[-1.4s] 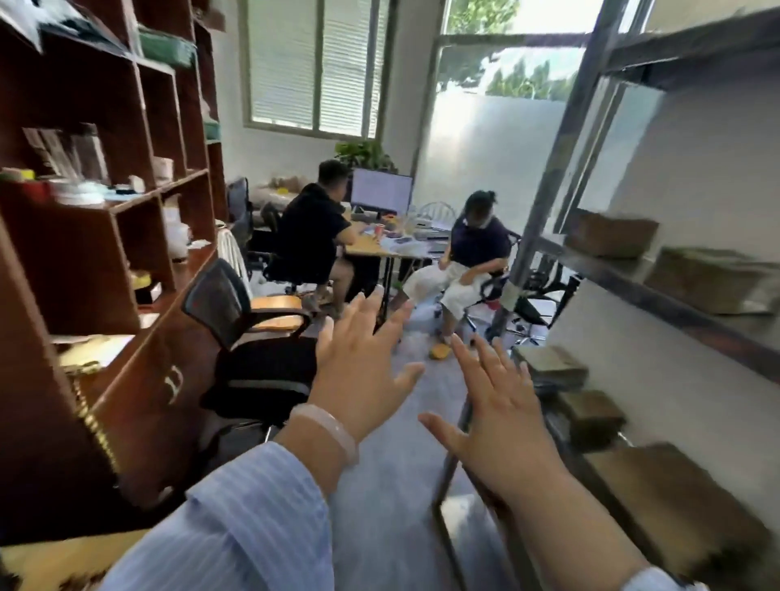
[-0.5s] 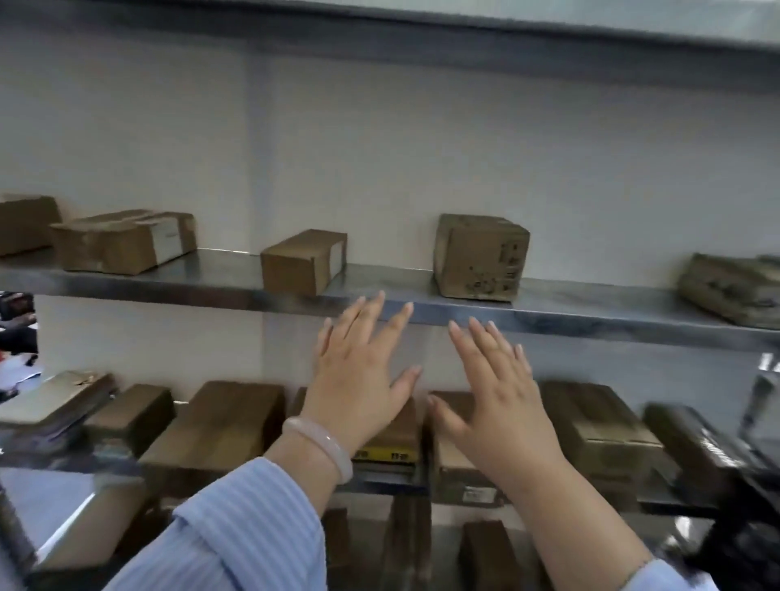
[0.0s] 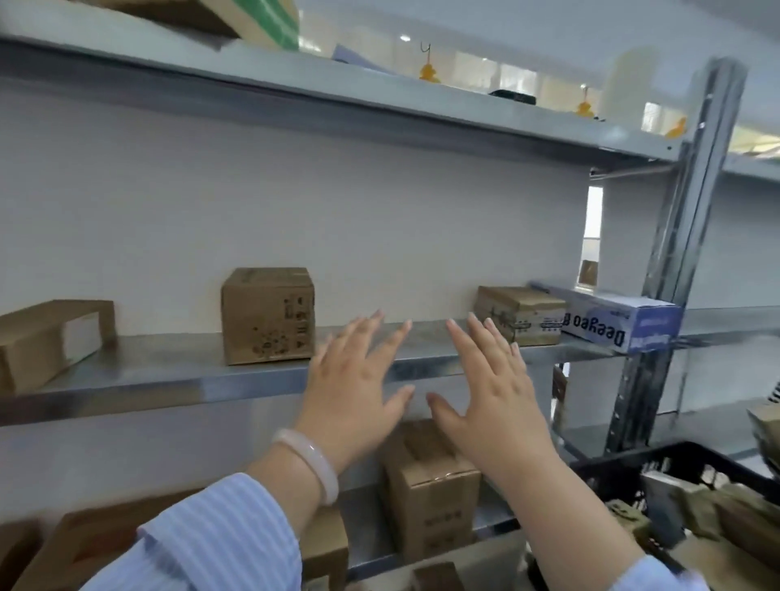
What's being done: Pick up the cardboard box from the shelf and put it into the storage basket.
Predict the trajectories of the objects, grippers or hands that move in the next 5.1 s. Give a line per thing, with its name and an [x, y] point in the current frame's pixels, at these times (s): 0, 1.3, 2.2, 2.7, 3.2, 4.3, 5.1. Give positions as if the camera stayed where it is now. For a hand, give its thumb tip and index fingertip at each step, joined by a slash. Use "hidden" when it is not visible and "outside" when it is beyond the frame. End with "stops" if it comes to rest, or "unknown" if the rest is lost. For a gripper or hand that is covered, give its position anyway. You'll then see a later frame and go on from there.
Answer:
brown cardboard box with sideways blue note: [519, 314] [505, 302] [454, 279] [461, 284] [459, 282] [316, 276] hidden
left hand: [418, 376]/[408, 308] [511, 304]/[495, 280] [465, 293]/[437, 274] [441, 296]/[451, 285] [459, 299]/[441, 278] [312, 304]/[305, 282] unknown
right hand: [427, 387]/[450, 313] [536, 290]/[536, 294] [454, 314]/[477, 272] [467, 309]/[486, 276] [468, 313]/[476, 279] [327, 311]/[343, 257] unknown

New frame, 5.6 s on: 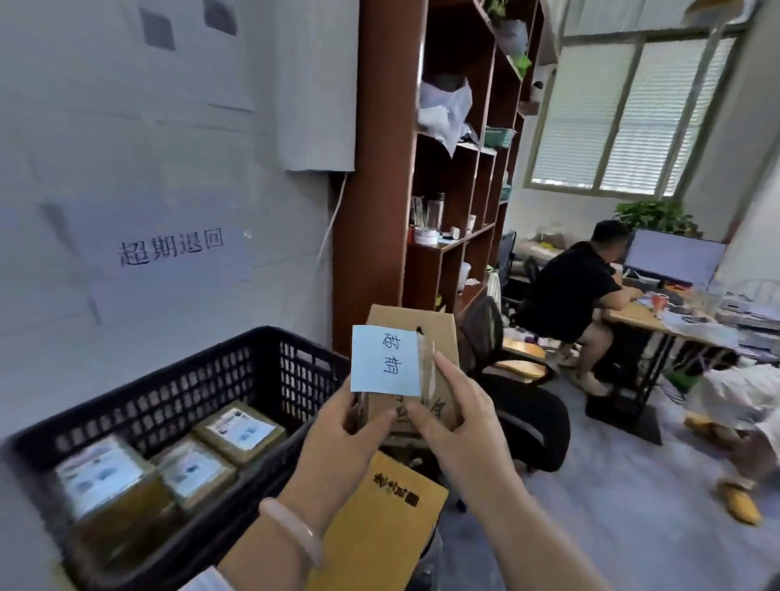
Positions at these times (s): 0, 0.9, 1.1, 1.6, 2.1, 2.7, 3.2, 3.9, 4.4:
brown cardboard box with sideways blue note: [408, 372] [211, 383] [200, 398] [183, 425] [171, 439] [175, 446] [175, 446] hidden hidden
left hand: [393, 409]/[390, 375] [207, 393]/[194, 384] [193, 409]/[182, 396] [184, 444]/[179, 427] [195, 448]/[165, 442] [210, 396]/[182, 375] [306, 378]/[290, 343] outside unknown
right hand: [412, 406]/[437, 349] [220, 390]/[222, 352] [209, 400]/[209, 366] [190, 423]/[188, 397] [177, 443]/[175, 414] [219, 398]/[208, 359] [311, 406]/[317, 348] outside unknown

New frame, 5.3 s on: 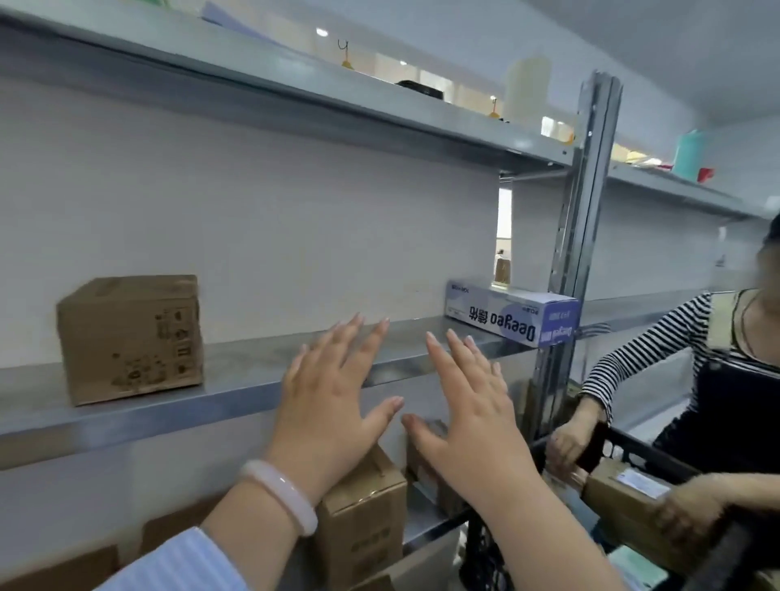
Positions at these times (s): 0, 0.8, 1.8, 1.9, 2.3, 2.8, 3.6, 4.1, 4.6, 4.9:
white and blue Deeyeo box: [512, 313] [517, 301] [507, 287] [503, 281] [492, 264] [479, 275] [471, 293] [479, 302] [486, 300] [491, 311]
left hand: [403, 395]/[382, 309] [528, 318]/[514, 281] [487, 301]/[478, 282] [473, 304]/[472, 280] [506, 295]/[437, 274] [458, 298]/[447, 283] [451, 312]/[411, 283] [470, 320]/[429, 283] [492, 310]/[447, 273] [504, 307]/[460, 284]
right hand: [403, 408]/[431, 326] [545, 302]/[564, 284] [523, 302]/[532, 291] [517, 300]/[525, 283] [474, 329]/[507, 276] [491, 300]/[487, 274] [488, 315]/[495, 281] [499, 307]/[502, 284] [507, 288]/[506, 280] [517, 282]/[515, 285]

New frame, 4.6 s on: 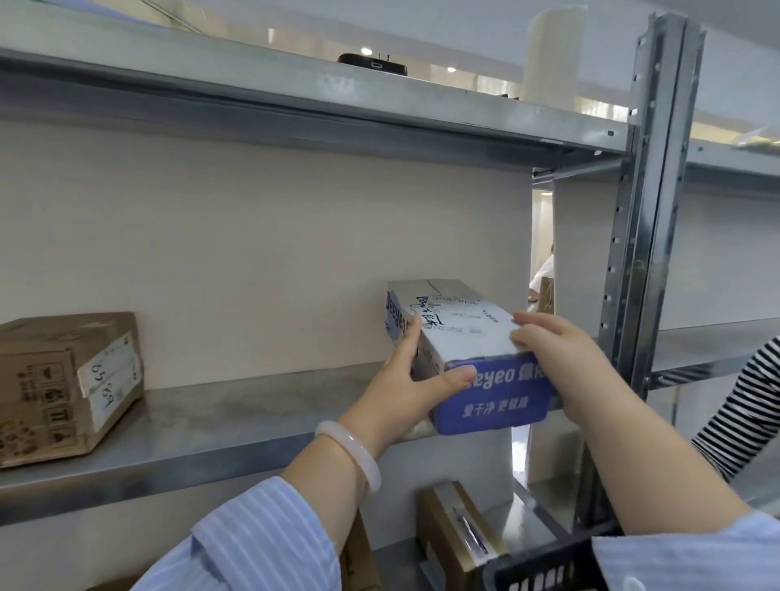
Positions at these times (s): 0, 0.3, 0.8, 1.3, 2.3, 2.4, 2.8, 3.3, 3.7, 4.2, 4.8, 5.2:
white and blue Deeyeo box: [466, 353] [485, 365] [495, 361] [515, 363] hidden hidden hidden hidden hidden hidden hidden hidden
left hand: [470, 371]/[422, 309] [499, 363]/[451, 321] [513, 368]/[474, 326] [387, 403]/[358, 330] unknown
right hand: [512, 330]/[514, 317] [532, 320]/[533, 322] [546, 327]/[546, 331] [408, 406]/[412, 333] unknown

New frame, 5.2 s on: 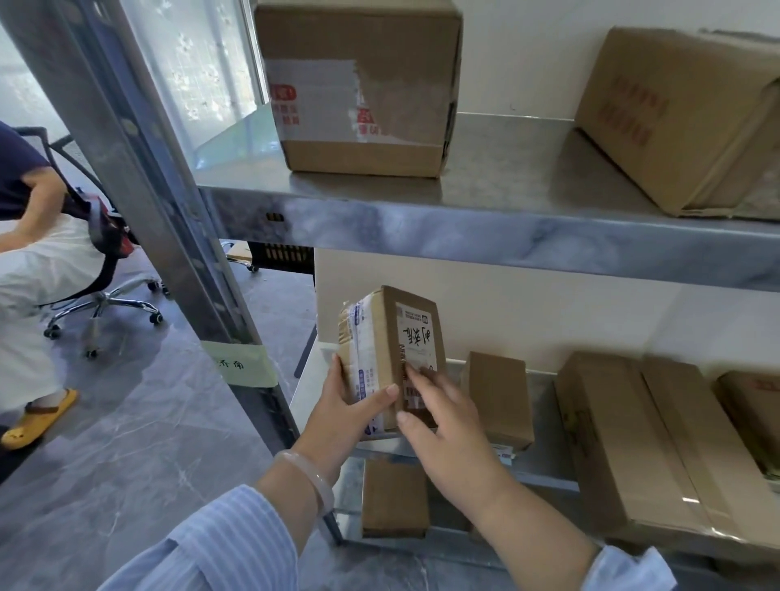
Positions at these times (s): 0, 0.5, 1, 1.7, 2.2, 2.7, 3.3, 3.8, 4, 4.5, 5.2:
cardboard box with torn top and printed tape: [390, 361] [394, 378] [379, 381] [385, 381] [373, 381] stops
small cardboard box with barcode and blue note: [498, 401] [498, 401] [498, 401] [498, 401] [498, 401] [498, 401] [497, 397] [492, 378] [492, 372] [501, 373] [523, 376]
left hand: [406, 385]/[359, 342] [358, 377]/[373, 364] [366, 375]/[347, 348] [355, 393]/[337, 381] [358, 401]/[332, 363] [377, 388]/[343, 345] [502, 416]/[475, 369] [516, 393]/[465, 357] [519, 393]/[462, 352] [500, 389]/[493, 361] [527, 392]/[497, 351]
right hand: [397, 401]/[406, 352] [416, 398]/[421, 359] [391, 387]/[402, 357] [407, 390]/[407, 378] [394, 397]/[408, 377] [410, 379]/[431, 342] [500, 411]/[516, 385] [530, 412]/[517, 369] [537, 402]/[525, 364] [541, 403]/[530, 365] [581, 396]/[576, 356]

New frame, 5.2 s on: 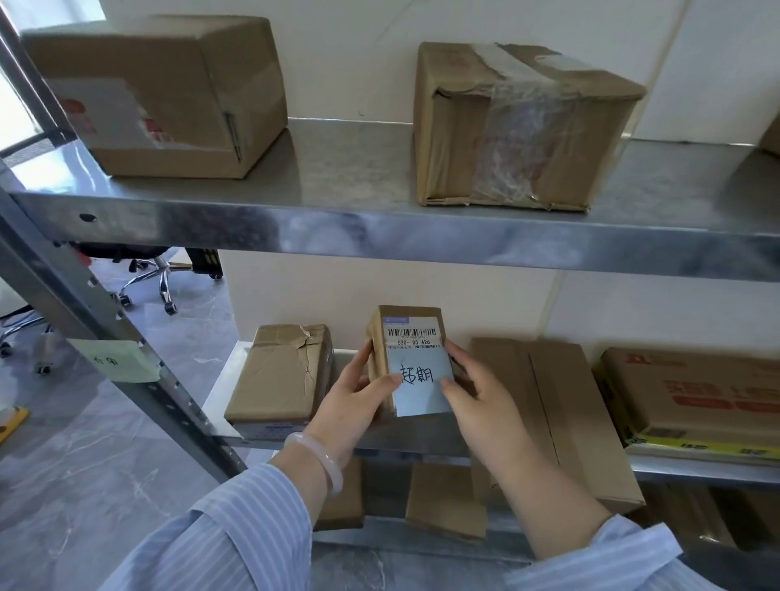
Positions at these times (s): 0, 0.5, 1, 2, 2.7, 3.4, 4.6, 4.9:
small cardboard box with barcode and blue note: [409, 361] [444, 364] [594, 521] hidden hidden hidden hidden hidden
left hand: [397, 373]/[379, 338] [421, 374]/[418, 330] [558, 541]/[595, 448] unknown
right hand: [445, 374]/[442, 338] [472, 391]/[481, 346] outside/[665, 547] unknown

